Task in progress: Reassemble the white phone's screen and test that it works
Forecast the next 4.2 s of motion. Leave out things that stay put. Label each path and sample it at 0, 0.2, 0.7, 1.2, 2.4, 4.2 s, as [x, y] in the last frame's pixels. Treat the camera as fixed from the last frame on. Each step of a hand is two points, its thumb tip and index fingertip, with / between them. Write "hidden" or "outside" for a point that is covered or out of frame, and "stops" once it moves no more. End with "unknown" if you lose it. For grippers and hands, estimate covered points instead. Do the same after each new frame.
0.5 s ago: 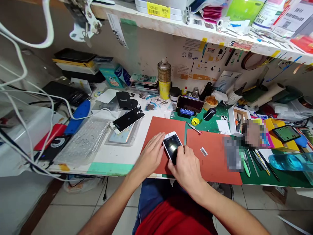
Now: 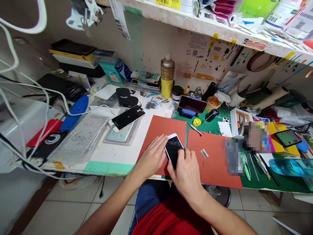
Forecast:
left hand: [164, 150]/[171, 138] [165, 153]/[170, 139] [165, 150]/[173, 139] [164, 141]/[173, 136] [164, 134]/[164, 142] [159, 138]/[162, 140]
right hand: [174, 160]/[177, 158] [173, 160]/[177, 156] [174, 166]/[191, 148] [178, 174]/[187, 161] [193, 153]/[192, 154] [182, 150]/[181, 153]

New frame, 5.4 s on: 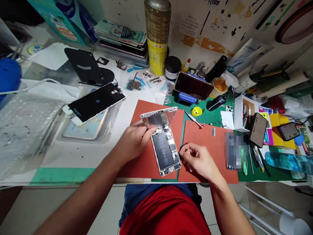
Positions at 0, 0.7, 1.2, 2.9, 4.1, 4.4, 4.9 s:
white smartphone: [165, 149] [164, 150] [165, 152] [161, 144] [161, 144] [161, 147] [163, 151]
left hand: [154, 129]/[152, 135] [153, 129]/[152, 136] [151, 133]/[162, 131] [148, 153]/[162, 139] [152, 156]/[164, 141] [145, 153]/[160, 140] [145, 146]/[160, 139]
right hand: [181, 151]/[181, 156] [178, 151]/[178, 157] [181, 146]/[182, 157] [177, 148]/[180, 155] [169, 125]/[168, 130] [170, 125]/[169, 130] [179, 146]/[182, 157]

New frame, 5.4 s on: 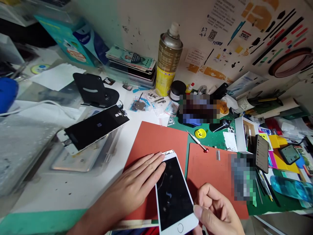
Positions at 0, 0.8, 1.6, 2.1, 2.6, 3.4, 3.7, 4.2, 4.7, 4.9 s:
white smartphone: [174, 194] [172, 184] [171, 185] [171, 188] [176, 186] [170, 182] [171, 183] [174, 182] [160, 184] [158, 187]
left hand: [144, 176]/[166, 167] [156, 163]/[165, 155] [156, 164]/[166, 157] [150, 167]/[167, 158] [148, 175]/[167, 162] [141, 182]/[148, 167] [156, 198]/[156, 193] [169, 182]/[169, 175] [152, 157]/[166, 151] [152, 160]/[168, 156]
right hand: [194, 203]/[200, 209] [180, 161]/[180, 164] [178, 159]/[177, 160] [203, 168]/[199, 165] [173, 226]/[194, 201] [165, 216]/[176, 194] [169, 210]/[179, 188] [172, 211]/[181, 189] [145, 233]/[170, 202] outside/[167, 208]

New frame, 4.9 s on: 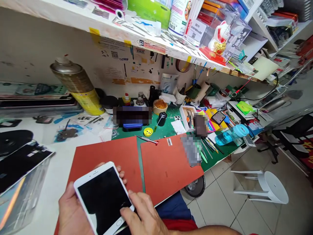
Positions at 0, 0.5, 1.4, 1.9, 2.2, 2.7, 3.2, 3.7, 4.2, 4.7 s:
white smartphone: [104, 199] [114, 198] [110, 202] [112, 202] [110, 195] [113, 195] [113, 195] [112, 183] stops
left hand: [86, 178]/[109, 167] [90, 178]/[113, 165] [83, 179]/[113, 167] [85, 179]/[123, 169] [85, 180]/[125, 174] [90, 181]/[123, 171] [91, 180]/[131, 176] [94, 181]/[128, 173] stops
right hand: outside/[121, 211] outside [139, 225]/[133, 220] [133, 226]/[131, 220] [134, 216]/[130, 214] [115, 224]/[109, 211] [127, 223]/[131, 212] [126, 208]/[129, 203] [124, 212]/[129, 201] [137, 203]/[131, 205]

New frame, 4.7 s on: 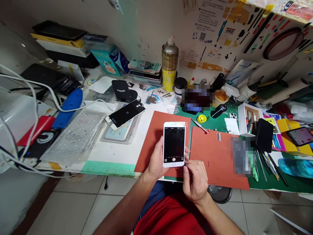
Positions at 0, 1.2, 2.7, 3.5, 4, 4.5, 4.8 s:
left hand: [164, 136]/[185, 142] [164, 136]/[185, 142] [166, 137]/[176, 134] [166, 137]/[176, 135] [166, 137]/[177, 135] stops
right hand: [187, 169]/[184, 167] [181, 179]/[179, 172] [182, 159]/[187, 145] [182, 157]/[184, 146] [185, 157]/[185, 146] [183, 154]/[184, 144] [190, 163]/[189, 157]

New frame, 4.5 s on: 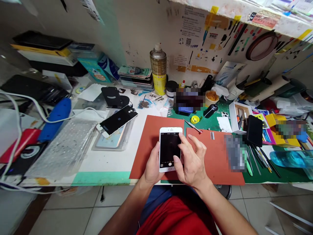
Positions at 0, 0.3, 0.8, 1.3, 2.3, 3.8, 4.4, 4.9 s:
white smartphone: [171, 149] [169, 148] [168, 147] [170, 149] [169, 148] [165, 147] stops
left hand: [160, 141]/[171, 138] [159, 141]/[173, 138] [159, 138]/[180, 143] [160, 142]/[173, 140] [160, 140]/[179, 142] [153, 142]/[176, 143] stops
right hand: [177, 156]/[177, 146] [184, 164]/[182, 158] [172, 173]/[178, 166] [177, 167]/[172, 160] [195, 151]/[193, 147] [170, 164]/[178, 162] stops

